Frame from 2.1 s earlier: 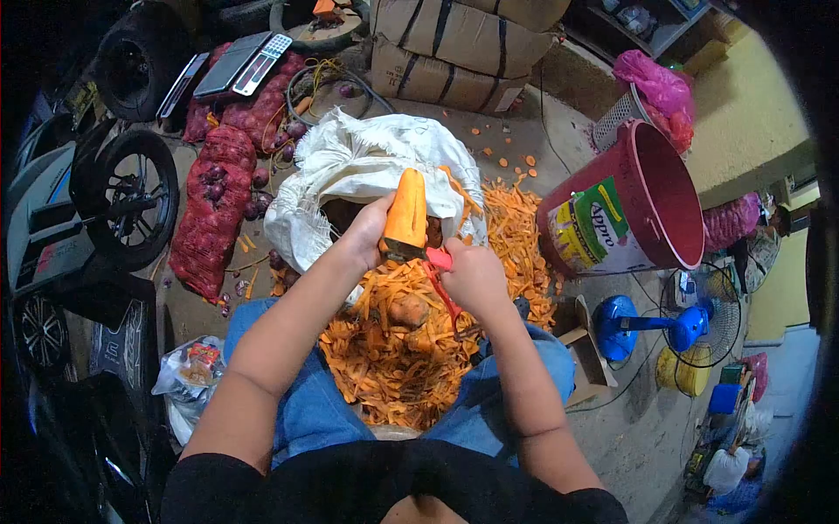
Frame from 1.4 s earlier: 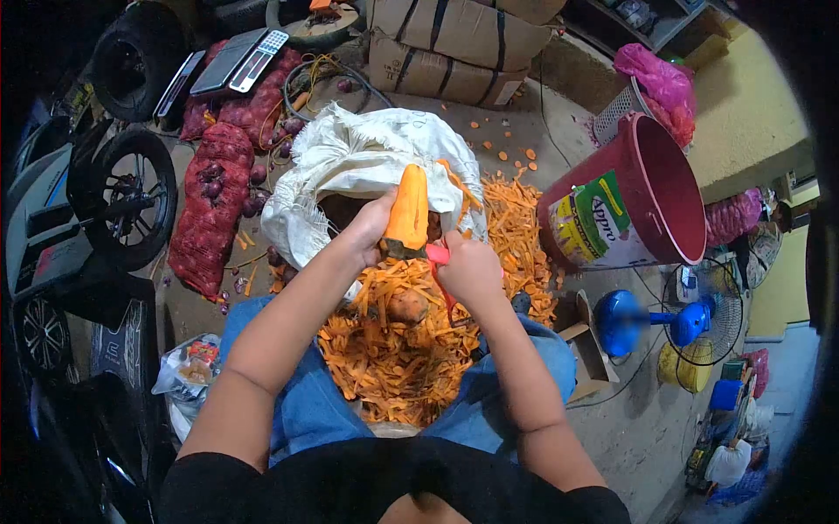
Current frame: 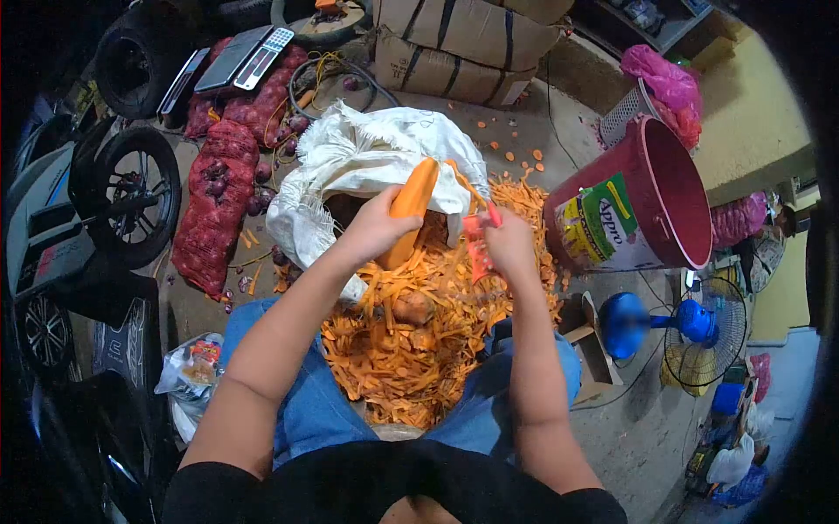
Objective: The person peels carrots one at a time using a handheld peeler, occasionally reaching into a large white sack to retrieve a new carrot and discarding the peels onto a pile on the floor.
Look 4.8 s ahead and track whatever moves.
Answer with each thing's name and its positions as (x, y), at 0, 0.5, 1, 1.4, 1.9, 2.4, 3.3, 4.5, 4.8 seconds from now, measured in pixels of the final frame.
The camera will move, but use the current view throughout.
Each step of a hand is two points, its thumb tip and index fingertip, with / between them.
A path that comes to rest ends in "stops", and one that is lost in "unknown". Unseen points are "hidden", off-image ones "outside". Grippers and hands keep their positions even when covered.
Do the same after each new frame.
thick peeled carrot: (409, 210) (434, 219) (433, 210) (445, 211) (448, 217) (453, 235) (466, 279) (443, 226) (446, 240)
red-handled knife: (488, 204) (466, 221) (486, 207) (502, 196) (500, 229) (487, 241) (465, 242) (479, 240) (482, 248)
orange plastic peeler: (476, 249) (459, 267) (425, 288) (467, 266) (485, 269) (481, 278) hidden (478, 277) (479, 285)
left hand: (421, 216)/(411, 188) (429, 244)/(427, 206) (434, 206)/(431, 180) (416, 212)/(418, 195) (441, 256)/(441, 210) (439, 266)/(447, 221) (449, 303)/(466, 254) (439, 264)/(444, 212) (436, 274)/(444, 229)
right hand: (486, 223)/(485, 223) (469, 238)/(469, 240) (416, 231)/(405, 224) (468, 218)/(459, 212) (490, 243)/(492, 240) (492, 252)/(493, 244) (464, 254)/(467, 258) (489, 256)/(493, 243) (483, 255)/(487, 246)

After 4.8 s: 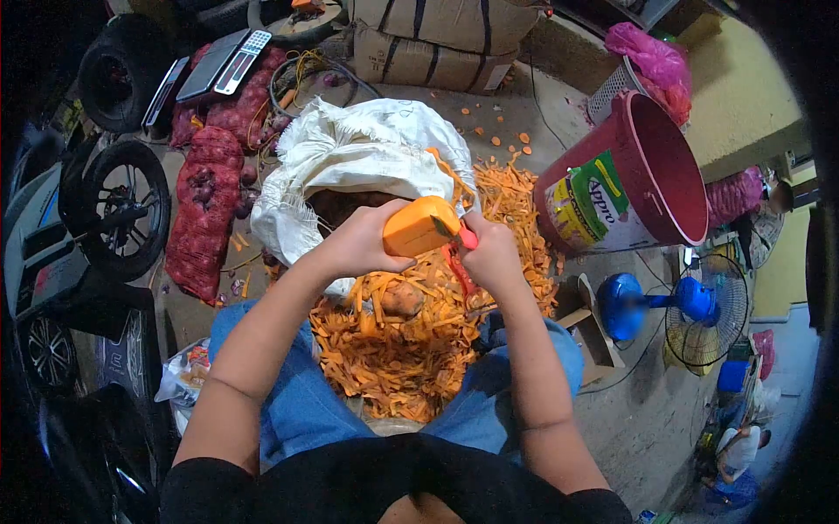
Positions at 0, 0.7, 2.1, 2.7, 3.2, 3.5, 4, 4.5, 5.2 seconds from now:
thick peeled carrot: (419, 227) (447, 269) (412, 212) (430, 238) (420, 219) (408, 218) (409, 226) (420, 208) (477, 266)
red-handled knife: (460, 233) (439, 226) (430, 238) (468, 212) (466, 215) (487, 216) (495, 204) (505, 191) (675, 242)
orange plastic peeler: (460, 271) hidden (449, 278) (461, 261) (453, 258) (471, 254) (434, 289) (467, 250) (626, 240)
left hand: (411, 263)/(418, 215) (425, 295)/(449, 248) (421, 251)/(407, 188) (432, 274)/(418, 211) (422, 263)/(416, 197) (421, 241)/(420, 192) (430, 261)/(435, 202) (410, 285)/(438, 281) (470, 263)/(479, 257)
right hand: (462, 241)/(466, 231) (430, 242)/(433, 241) (451, 250)/(460, 245) (474, 223)/(481, 224) (463, 226)/(466, 226) (478, 221)/(478, 226) (426, 247)/(418, 241) (471, 209)/(466, 208) (657, 225)/(649, 224)

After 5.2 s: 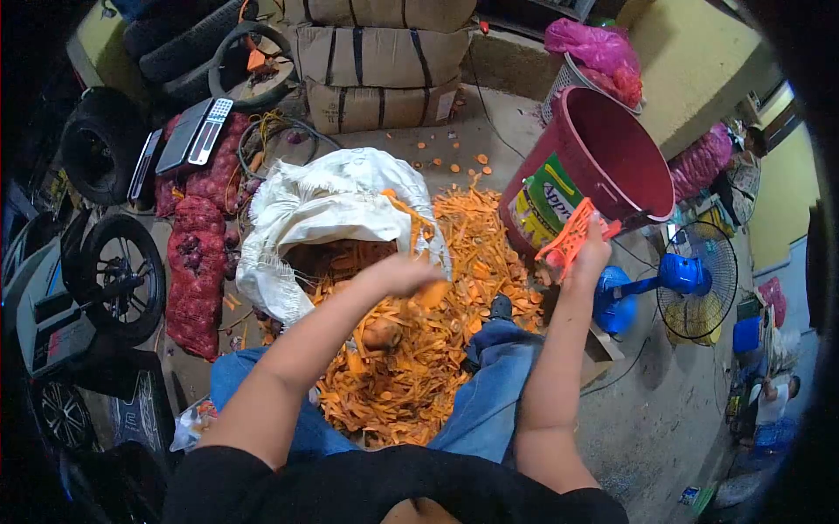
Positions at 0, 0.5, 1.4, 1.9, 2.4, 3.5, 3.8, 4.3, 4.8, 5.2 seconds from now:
thick peeled carrot: (431, 292) (617, 158) hidden hidden hidden hidden hidden hidden hidden hidden
long tapered carrot: hidden hidden hidden hidden hidden (323, 254) (284, 247) (351, 297) (388, 311) (393, 308)
red-handled knife: (620, 225) (624, 226) (533, 171) (519, 175) (508, 176) (508, 198) (506, 206) (482, 223) (449, 209) (445, 220)
orange plastic peeler: (568, 237) (574, 238) (490, 207) (481, 215) (474, 221) (477, 230) (475, 240) (444, 269) (405, 258) (404, 259)
large white woven sack: (341, 203) (341, 203) (336, 175) (335, 187) (329, 203) (319, 198) stops
left hand: (423, 290)/(432, 284) (436, 198)/(441, 187) (316, 191)/(312, 192) (319, 247)/(318, 243) (290, 271)/(288, 269) (306, 257)/(307, 246) (251, 250)/(260, 216) (327, 260)/(355, 266) (384, 272)/(406, 280) (392, 269)/(414, 276)
right hand: (596, 214)/(589, 215) (598, 215)/(591, 214) (505, 175)/(502, 179) (493, 182)/(489, 186) (482, 185)/(481, 188) (488, 198)/(485, 201) (485, 205)/(484, 208) (453, 230)/(447, 237) (422, 221)/(419, 235) (419, 223)/(413, 234)

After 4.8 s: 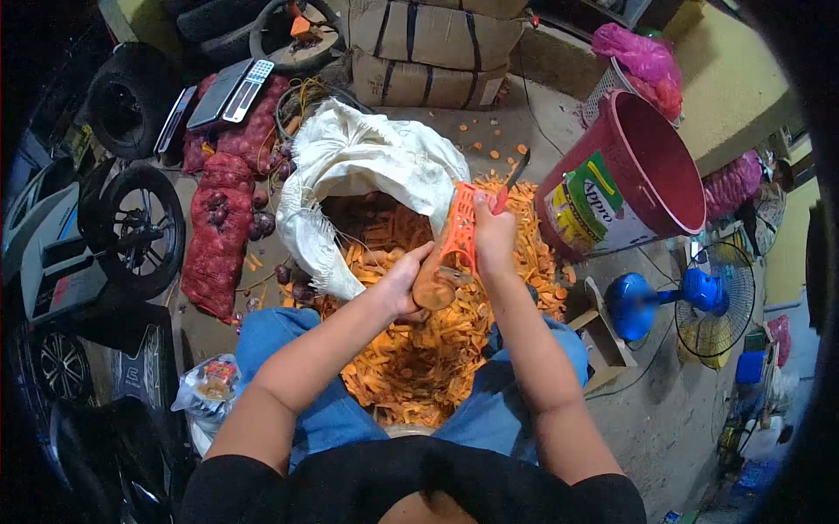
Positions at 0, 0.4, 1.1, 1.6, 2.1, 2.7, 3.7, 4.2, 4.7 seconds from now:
long tapered carrot: (433, 282) (439, 279) (444, 280) (434, 280) (440, 285) (423, 253) (430, 272) (428, 258) (440, 271)
red-handled knife: (507, 186) (503, 195) (576, 192) (499, 193) (502, 198) (508, 192) (495, 197) (512, 185) (579, 188)
orange plastic peeler: (458, 229) (457, 230) (541, 197) (451, 230) (462, 223) (457, 219) (453, 229) (460, 217) (538, 195)
left hand: (433, 241)/(454, 252) (443, 239)/(465, 248) (446, 255)/(464, 272) (436, 235)/(458, 242) (445, 249)/(464, 263) (421, 226)/(445, 235) (436, 229)/(457, 242) (424, 230)/(448, 239) (442, 247)/(456, 260)
right hand: (480, 194)/(473, 208) (478, 195)/(469, 206) (567, 183)/(562, 190) (474, 194)/(465, 201) (488, 190)/(486, 199) (482, 185)/(471, 196) (480, 196)/(473, 203) (486, 183)/(478, 196) (563, 179)/(555, 187)

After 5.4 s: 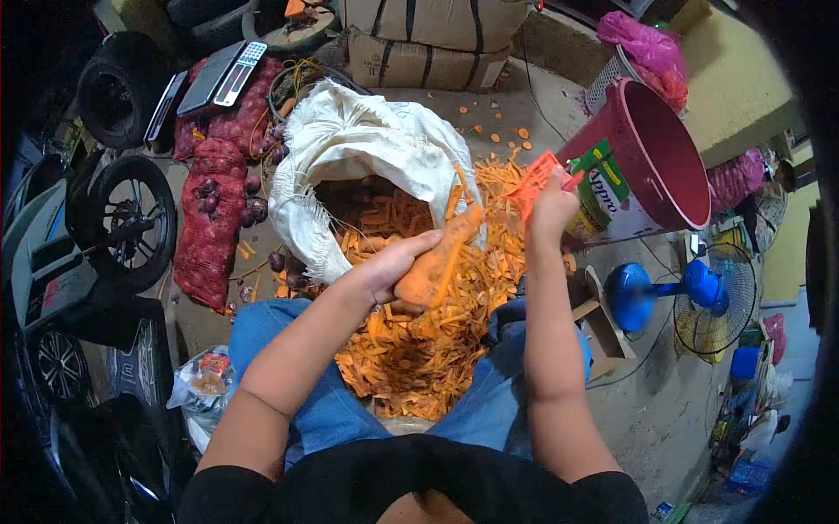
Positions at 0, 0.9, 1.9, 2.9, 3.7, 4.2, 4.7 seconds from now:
long tapered carrot: (438, 261) (421, 263) (426, 262) (424, 257) (421, 260) (435, 263) (438, 269)
red-handled knife: (577, 178) (493, 183) (490, 188) (497, 178) (490, 178) (571, 181) (525, 180)
orange plastic peeler: (531, 186) (441, 223) (440, 226) (442, 219) (437, 214) (529, 185) (485, 196)
left hand: (440, 234)/(456, 253) (425, 219)/(450, 231) (423, 216)/(448, 222) (421, 216)/(447, 223) (420, 216)/(444, 229) (438, 232)/(453, 252) (442, 235)/(460, 248)
right hand: (560, 171)/(552, 178) (466, 183)/(459, 189) (465, 186)/(460, 197) (467, 179)/(455, 191) (459, 177)/(452, 189) (550, 172)/(543, 179) (514, 167)/(507, 176)

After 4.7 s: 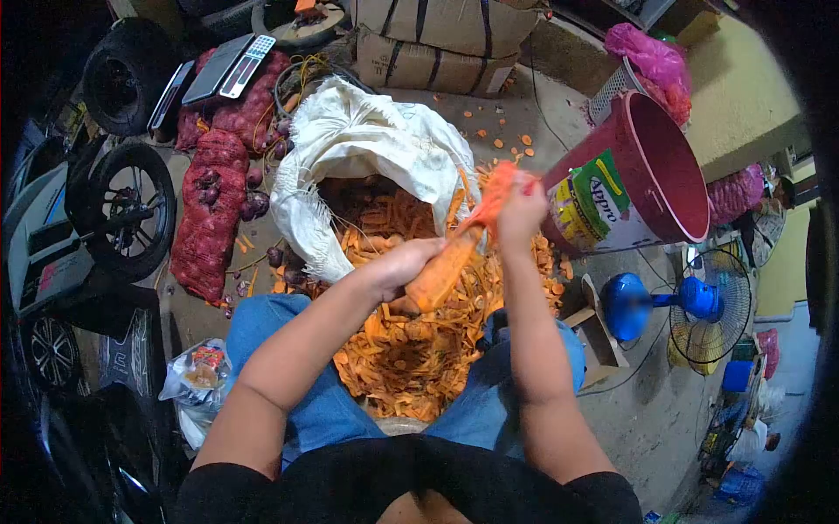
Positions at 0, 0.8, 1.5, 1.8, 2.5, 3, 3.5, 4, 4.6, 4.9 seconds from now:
long tapered carrot: (442, 270) (452, 283) (446, 269) (429, 267) (432, 269) (428, 264) (437, 247) (450, 269) (455, 285) (428, 273)
red-handled knife: (531, 186) (578, 190) (583, 187) (495, 192) (498, 188) (503, 189) (559, 181) (583, 188) (590, 185) (489, 195)
orange plastic peeler: (490, 200) (540, 194) (539, 192) (444, 228) (451, 220) (446, 224) (508, 194) (542, 187) (550, 185) (440, 229)
left hand: (448, 236)/(464, 250) (455, 252)/(467, 270) (449, 243)/(462, 258) (436, 220)/(454, 238) (432, 217)/(452, 222) (429, 214)/(453, 226) (432, 223)/(451, 245) (448, 235)/(466, 258) (451, 255)/(465, 259) (429, 217)/(452, 234)
right hand: (520, 173)/(513, 181) (560, 179)/(553, 187) (561, 175)/(551, 181) (478, 187)/(469, 198) (483, 185)/(476, 191) (477, 189)/(471, 198) (537, 166)/(526, 170) (563, 175)/(553, 180) (571, 168)/(558, 175) (471, 187)/(462, 194)

